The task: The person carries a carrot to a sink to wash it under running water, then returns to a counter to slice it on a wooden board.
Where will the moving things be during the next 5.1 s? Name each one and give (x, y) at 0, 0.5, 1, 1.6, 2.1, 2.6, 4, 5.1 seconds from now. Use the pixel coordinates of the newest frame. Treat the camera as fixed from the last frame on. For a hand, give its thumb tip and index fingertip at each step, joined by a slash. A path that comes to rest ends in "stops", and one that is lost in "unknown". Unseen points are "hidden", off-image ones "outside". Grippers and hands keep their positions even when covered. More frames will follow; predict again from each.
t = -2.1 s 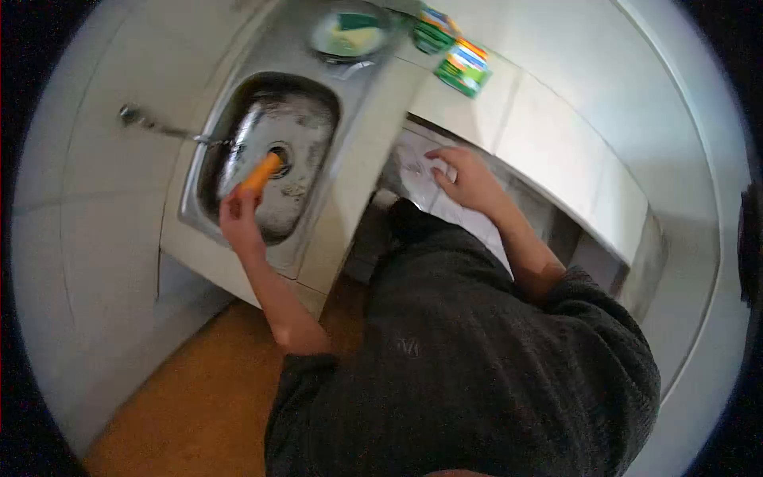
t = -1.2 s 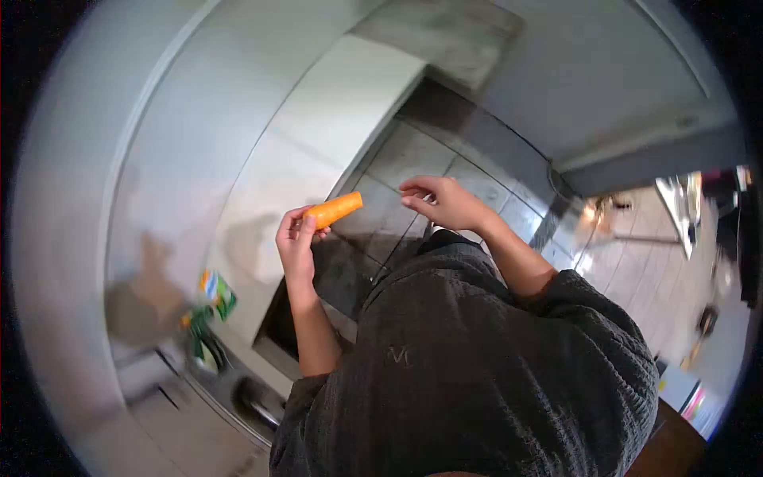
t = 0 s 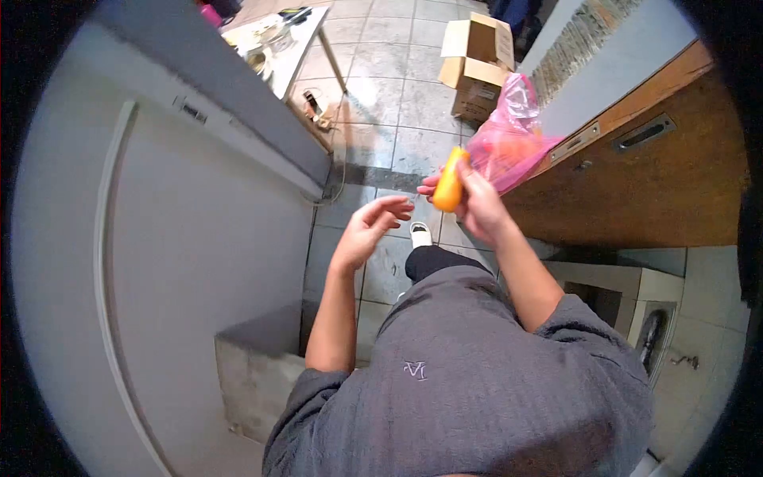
orange carrot: (451, 180) (479, 73) (448, 35) outside outside outside outside outside
left hand: (397, 213)/(406, 198) (403, 79)/(408, 77) (398, 5)/(402, 8) outside outside outside outside outside
right hand: (463, 159)/(440, 170) (472, 70)/(480, 64) (437, 30)/(456, 36) outside outside outside outside outside

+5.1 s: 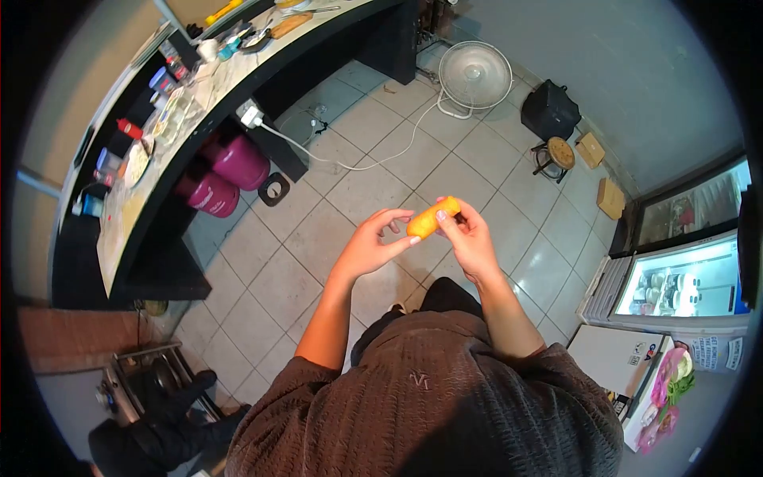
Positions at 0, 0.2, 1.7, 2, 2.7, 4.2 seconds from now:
orange carrot: (433, 218) (415, 145) (294, 21) stops
steel kitchen knife: hidden hidden (307, 13) (307, 13) (305, 7) (291, 15)
left hand: (412, 241)/(411, 216) (409, 164)/(404, 143) (293, 22)/(289, 25) stops
right hand: (439, 214)/(438, 203) (423, 143)/(422, 140) (322, 10)/(323, 10) (322, 8)/(321, 4) (319, 4)/(319, 4) (299, 11)/(302, 13)

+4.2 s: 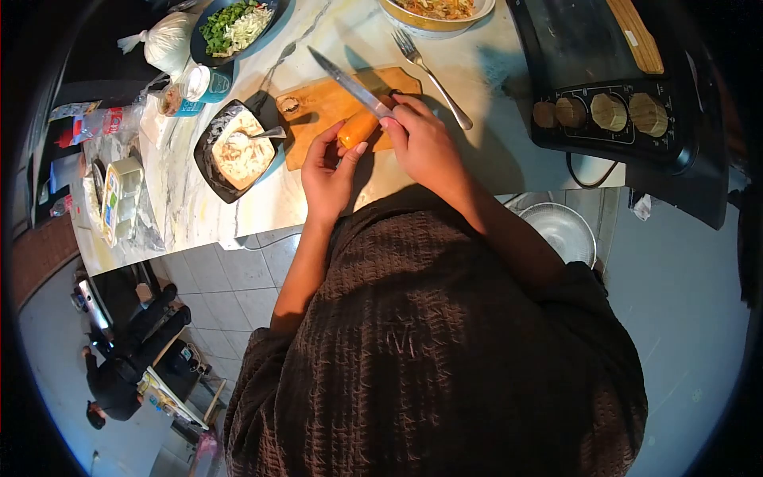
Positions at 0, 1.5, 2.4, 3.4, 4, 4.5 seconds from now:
steel kitchen knife: (364, 95) (367, 88) (366, 96) (384, 88) (370, 92) (378, 83)

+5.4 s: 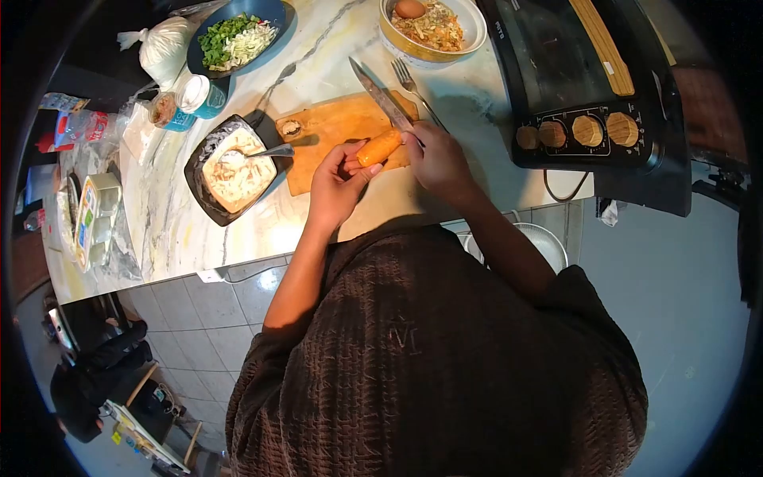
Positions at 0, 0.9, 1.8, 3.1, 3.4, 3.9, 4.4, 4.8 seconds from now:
steel kitchen knife: (392, 110) (378, 117) (372, 118) (392, 109) (373, 120) (372, 121) (379, 116) (376, 117)

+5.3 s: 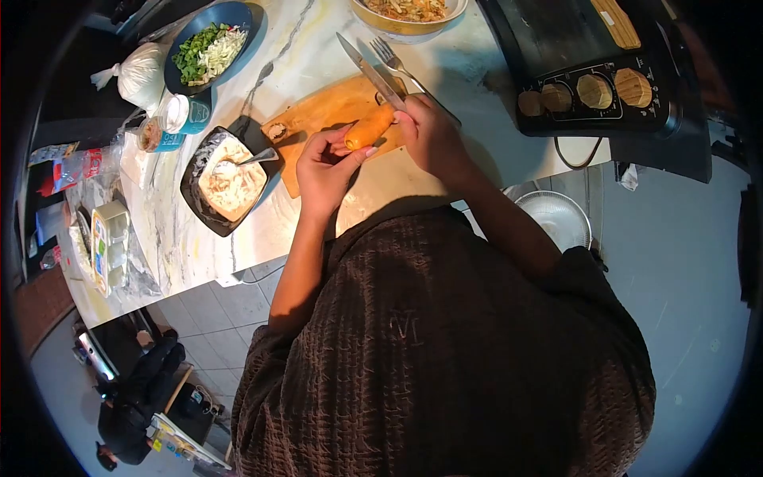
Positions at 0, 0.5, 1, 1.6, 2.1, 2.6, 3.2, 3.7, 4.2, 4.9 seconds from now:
steel kitchen knife: (383, 87) (375, 94) (386, 83) (390, 79) (400, 77) (372, 94) (390, 81) (390, 76) (376, 84) (384, 75)
right hand: (395, 121)/(399, 114) (392, 122)/(395, 119) (399, 108)/(405, 109) (400, 109)/(406, 113) (412, 104)/(417, 111) (399, 113)/(403, 112) (407, 102)/(413, 107) (401, 99)/(408, 104) (393, 101)/(400, 104) (395, 98)/(405, 105)

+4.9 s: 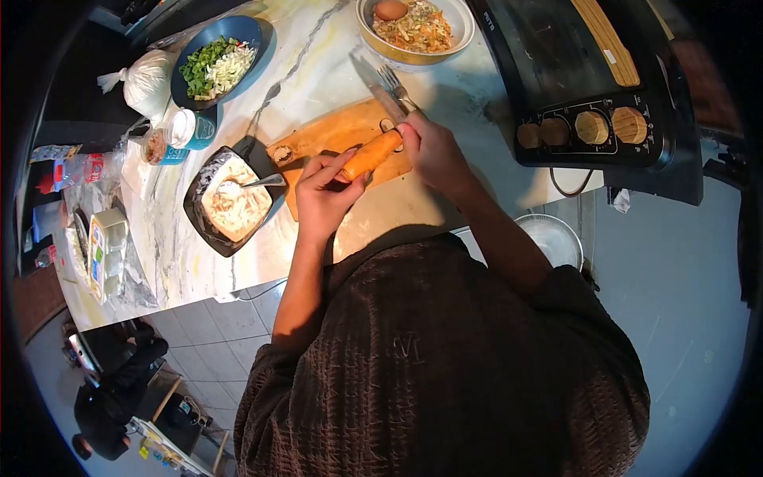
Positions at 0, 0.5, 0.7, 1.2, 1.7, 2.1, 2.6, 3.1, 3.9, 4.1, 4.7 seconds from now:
steel kitchen knife: (391, 106) (376, 111) (378, 108) (380, 107) (383, 105) (376, 109) (382, 105) (377, 108) (363, 116) (348, 133) (359, 123)
right hand: (400, 129)/(409, 136) (392, 128)/(402, 132) (395, 124)/(405, 130) (398, 125)/(406, 131) (401, 124)/(409, 131) (393, 129)/(403, 137) (396, 127)/(402, 134) (391, 129)/(401, 137) (388, 139)/(395, 142) (375, 152)/(381, 150) (379, 140)/(385, 145)

